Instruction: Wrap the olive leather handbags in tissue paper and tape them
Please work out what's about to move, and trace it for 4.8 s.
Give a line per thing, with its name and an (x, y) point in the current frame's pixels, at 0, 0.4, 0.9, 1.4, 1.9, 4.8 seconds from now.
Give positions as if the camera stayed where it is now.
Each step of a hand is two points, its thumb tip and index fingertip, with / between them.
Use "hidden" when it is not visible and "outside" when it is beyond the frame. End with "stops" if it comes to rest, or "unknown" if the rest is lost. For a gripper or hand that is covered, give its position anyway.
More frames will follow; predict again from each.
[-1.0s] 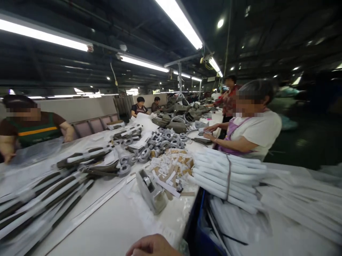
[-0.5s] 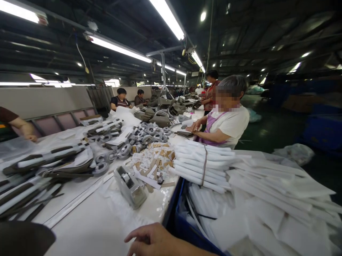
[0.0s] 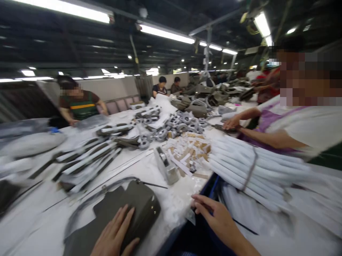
olive leather handbag: (116, 220) (106, 229) (112, 226) (116, 239) (105, 241) hidden
left hand: (132, 236)/(132, 210) outside/(104, 236) outside/(115, 242) outside/(123, 240) outside/(118, 244) unknown
right hand: (194, 201)/(190, 195) (133, 248)/(119, 224) (138, 235)/(118, 231) outside/(80, 252) outside unknown

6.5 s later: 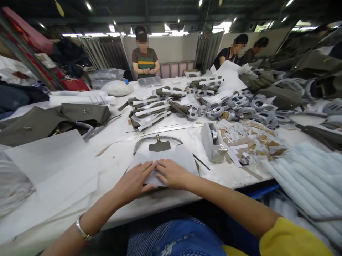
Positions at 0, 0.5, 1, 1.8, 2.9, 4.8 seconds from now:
white tissue paper sheet: (162, 164) (163, 164) (160, 164) (160, 174) (160, 175) hidden
left hand: (157, 187)/(158, 165) (159, 188)/(167, 173) (150, 188)/(165, 175) (152, 201)/(165, 187) (160, 209)/(162, 189) unknown
right hand: (156, 175)/(154, 166) (174, 178)/(164, 164) (170, 174)/(160, 164) (174, 185)/(165, 180) (173, 190)/(163, 177) unknown

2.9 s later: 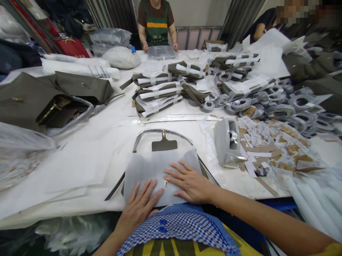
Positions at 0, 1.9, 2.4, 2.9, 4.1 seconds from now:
olive leather handbag: (165, 174) (165, 174) (165, 174) (163, 157) (164, 171)
white tissue paper sheet: (162, 174) hidden hidden (162, 164) (165, 176)

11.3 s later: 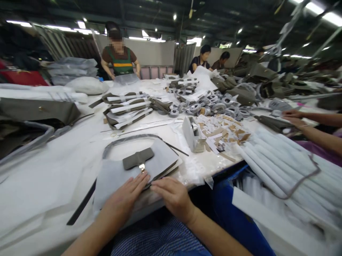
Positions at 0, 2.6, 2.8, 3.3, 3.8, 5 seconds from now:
olive leather handbag: (138, 171) (141, 162) stops
white tissue paper sheet: (127, 178) (123, 167) stops
flat white foam strip: (270, 217) (267, 217) (260, 207) (123, 153) (131, 170) (135, 169)
right hand: (159, 188)/(149, 184) (282, 237)/(278, 214) (279, 227)/(278, 211) (145, 167)/(136, 154) (149, 171)/(139, 167) (157, 170)/(137, 170)

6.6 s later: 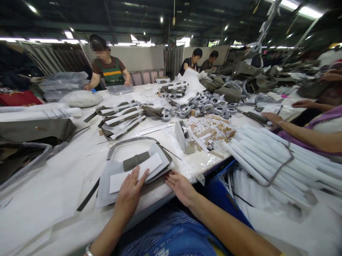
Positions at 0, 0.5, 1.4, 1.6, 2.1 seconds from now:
olive leather handbag: (136, 171) (138, 167) (131, 162) (132, 160) (130, 159)
white tissue paper sheet: (119, 170) (113, 174) (103, 173) (103, 172) (101, 169)
white foam tube: hidden (152, 170) (137, 162) (137, 163) (134, 161)
flat white foam strip: (136, 173) (129, 174) (113, 172) (113, 170) (109, 169)
left hand: (136, 184)/(147, 171) (139, 184)/(137, 169) (125, 178)/(117, 164) (125, 177)/(117, 163) (123, 175)/(112, 163)
right hand: (168, 176)/(170, 172) (154, 179)/(154, 166) (165, 171)/(167, 162) (159, 163)/(162, 150) (150, 154)/(149, 143)

